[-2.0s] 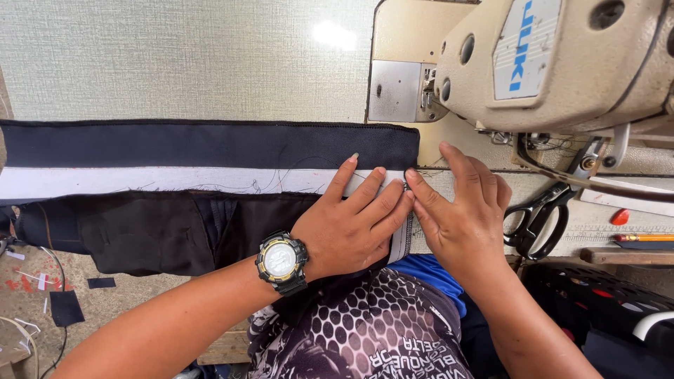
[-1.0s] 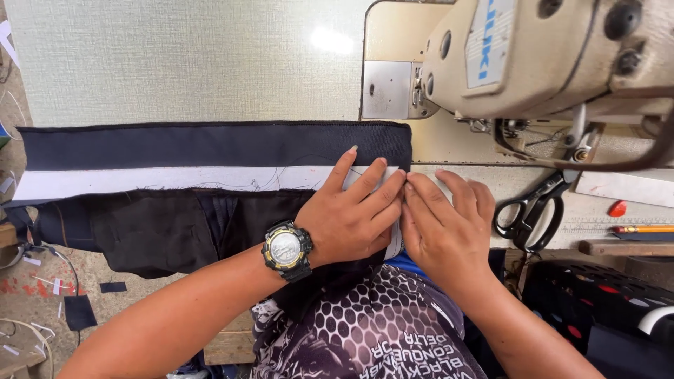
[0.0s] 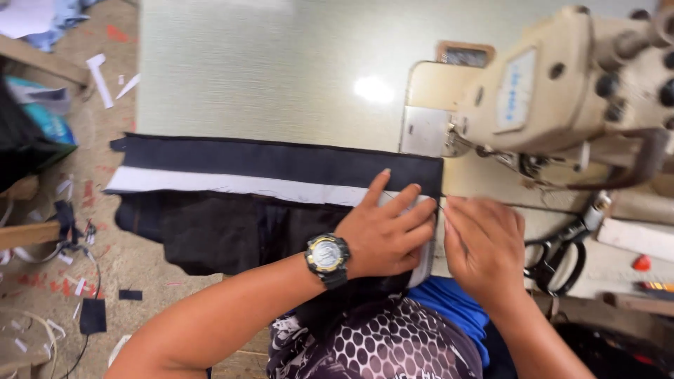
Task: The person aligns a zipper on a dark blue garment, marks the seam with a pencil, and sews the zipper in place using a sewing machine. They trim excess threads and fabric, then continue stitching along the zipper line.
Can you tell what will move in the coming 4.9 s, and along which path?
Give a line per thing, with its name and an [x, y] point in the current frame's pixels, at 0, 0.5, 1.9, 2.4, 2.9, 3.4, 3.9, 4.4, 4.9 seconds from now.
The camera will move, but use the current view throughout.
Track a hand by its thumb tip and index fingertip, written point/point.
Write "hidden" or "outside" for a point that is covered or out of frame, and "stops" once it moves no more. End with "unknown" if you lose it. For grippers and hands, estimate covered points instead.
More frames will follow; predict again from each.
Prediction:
dark blue garment with zipper: [276, 208] [270, 212] [286, 206] [285, 207] [283, 207] [282, 200] [281, 185] stops
left hand: [419, 244]/[434, 221] [426, 244]/[423, 228] [444, 218]/[439, 193] [437, 207]/[446, 176] [438, 204]/[445, 176] [446, 195]/[452, 169] [446, 183]/[452, 157] stops
right hand: [443, 222]/[442, 208] [434, 240]/[432, 219] [425, 240]/[438, 229] [422, 243]/[436, 224] [421, 244]/[435, 227] [461, 162]/[473, 153] [469, 151]/[470, 140] [479, 161]/[481, 154] [475, 166]/[478, 158]

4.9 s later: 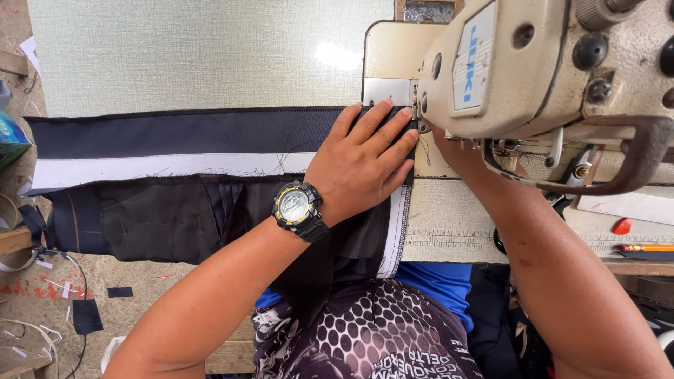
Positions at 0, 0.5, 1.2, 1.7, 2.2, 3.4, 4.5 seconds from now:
black tailor's scissors: [566, 189] [566, 189] [566, 189] [566, 189] [554, 213] [457, 247] [459, 266]
left hand: [414, 161]/[416, 133] [412, 158]/[417, 130] [389, 197]/[399, 178] [384, 199]/[409, 173] [386, 199]/[401, 176] [384, 197]/[401, 178] [383, 194]/[397, 182]
right hand: [448, 139]/[451, 129] [453, 159]/[456, 148] [401, 201]/[412, 179] [409, 201]/[414, 181] [519, 241]/[551, 212] [492, 307]/[475, 252] [504, 341]/[481, 277]

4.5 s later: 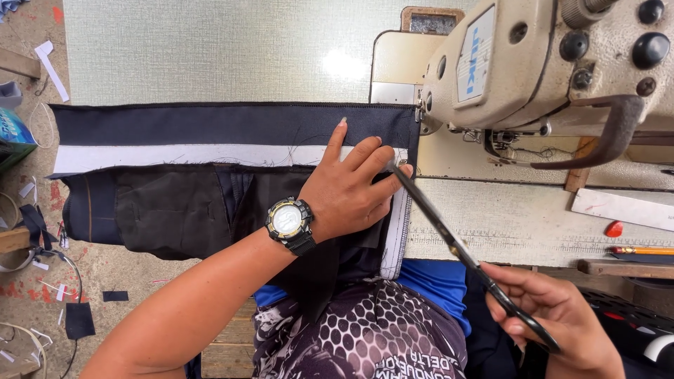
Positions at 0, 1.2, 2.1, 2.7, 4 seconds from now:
dark blue garment with zipper: [238, 179] [240, 177] [240, 163] [247, 164] [242, 145]
black tailor's scissors: [463, 253] [569, 181] stops
left hand: [391, 184]/[405, 173] [397, 189]/[414, 168] [402, 162]/[415, 139] [408, 164]/[415, 142] [404, 139]/[413, 123]
right hand: [507, 327]/[484, 268] [429, 174]/[421, 155] [421, 168]/[426, 155] [413, 171]/[418, 158] [408, 155]/[418, 140]

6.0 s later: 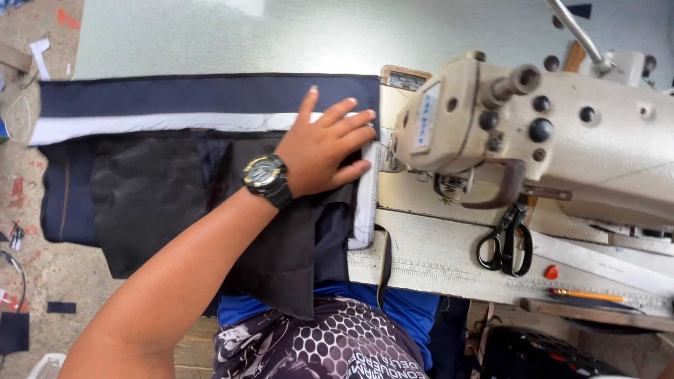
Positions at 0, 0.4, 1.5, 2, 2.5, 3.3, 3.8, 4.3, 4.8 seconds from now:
dark blue garment with zipper: [211, 163] [184, 169] [184, 244] [185, 245] [173, 245] [173, 248] [184, 243] stops
black tailor's scissors: [510, 223] [510, 223] [334, 294] [335, 295] [328, 253] [491, 243] [485, 264] stops
left hand: [369, 162]/[375, 131] [290, 134]/[285, 102] [291, 229]/[278, 197] [290, 232]/[279, 199] [289, 252]/[284, 217] stops

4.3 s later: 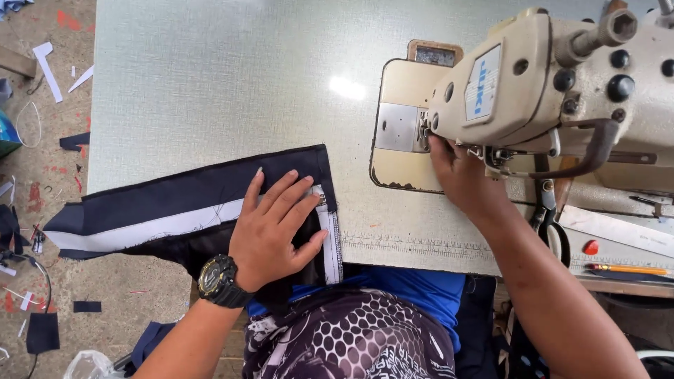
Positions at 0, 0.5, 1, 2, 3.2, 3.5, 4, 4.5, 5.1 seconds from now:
dark blue garment with zipper: [219, 226] [218, 226] [217, 230] [262, 313] [80, 225] [299, 239] [285, 251] [295, 250] [293, 251]
left hand: [326, 229]/[320, 196] [326, 229]/[320, 198] [322, 224]/[323, 197] [237, 371]/[242, 359] outside [339, 124]/[300, 133] [372, 179]/[357, 171] [393, 179]/[386, 184] [389, 212]/[382, 210]
right hand: [430, 150]/[441, 141] [461, 93]/[467, 88] [451, 186]/[463, 183] [274, 314]/[277, 284] [295, 359]/[315, 372] [450, 348]/[450, 312] [377, 213]/[396, 185] [382, 228]/[402, 201] [402, 236]/[417, 211]

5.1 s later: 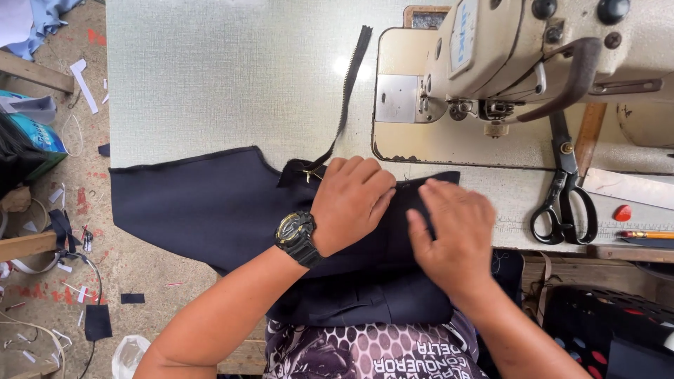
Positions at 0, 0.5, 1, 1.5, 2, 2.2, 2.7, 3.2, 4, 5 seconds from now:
dark blue garment with zipper: [300, 232] [292, 233] [287, 230] [290, 231] [292, 231] [290, 231] [289, 231] [289, 231] [308, 230] [327, 217]
black tailor's scissors: [566, 177] [566, 177] [566, 175] [553, 266] [533, 257] [532, 256] [531, 253] [585, 178] [576, 165] [576, 165]
left hand: [393, 188]/[386, 186] [381, 194]/[387, 212] [391, 195]/[380, 209] [378, 192]/[388, 209] [387, 195]/[387, 209] [388, 195]/[386, 209] [389, 195]/[381, 209] [394, 195]/[384, 198] [351, 179]/[341, 161] [131, 182]/[130, 180]
right hand: [410, 213]/[422, 185] [451, 173]/[452, 175] [555, 220]/[577, 188] [590, 346]/[581, 270] [577, 324]/[559, 258] [580, 323]/[558, 258] [581, 316]/[554, 256] [592, 233]/[599, 199] [419, 173]/[424, 163] [403, 207]/[424, 151]

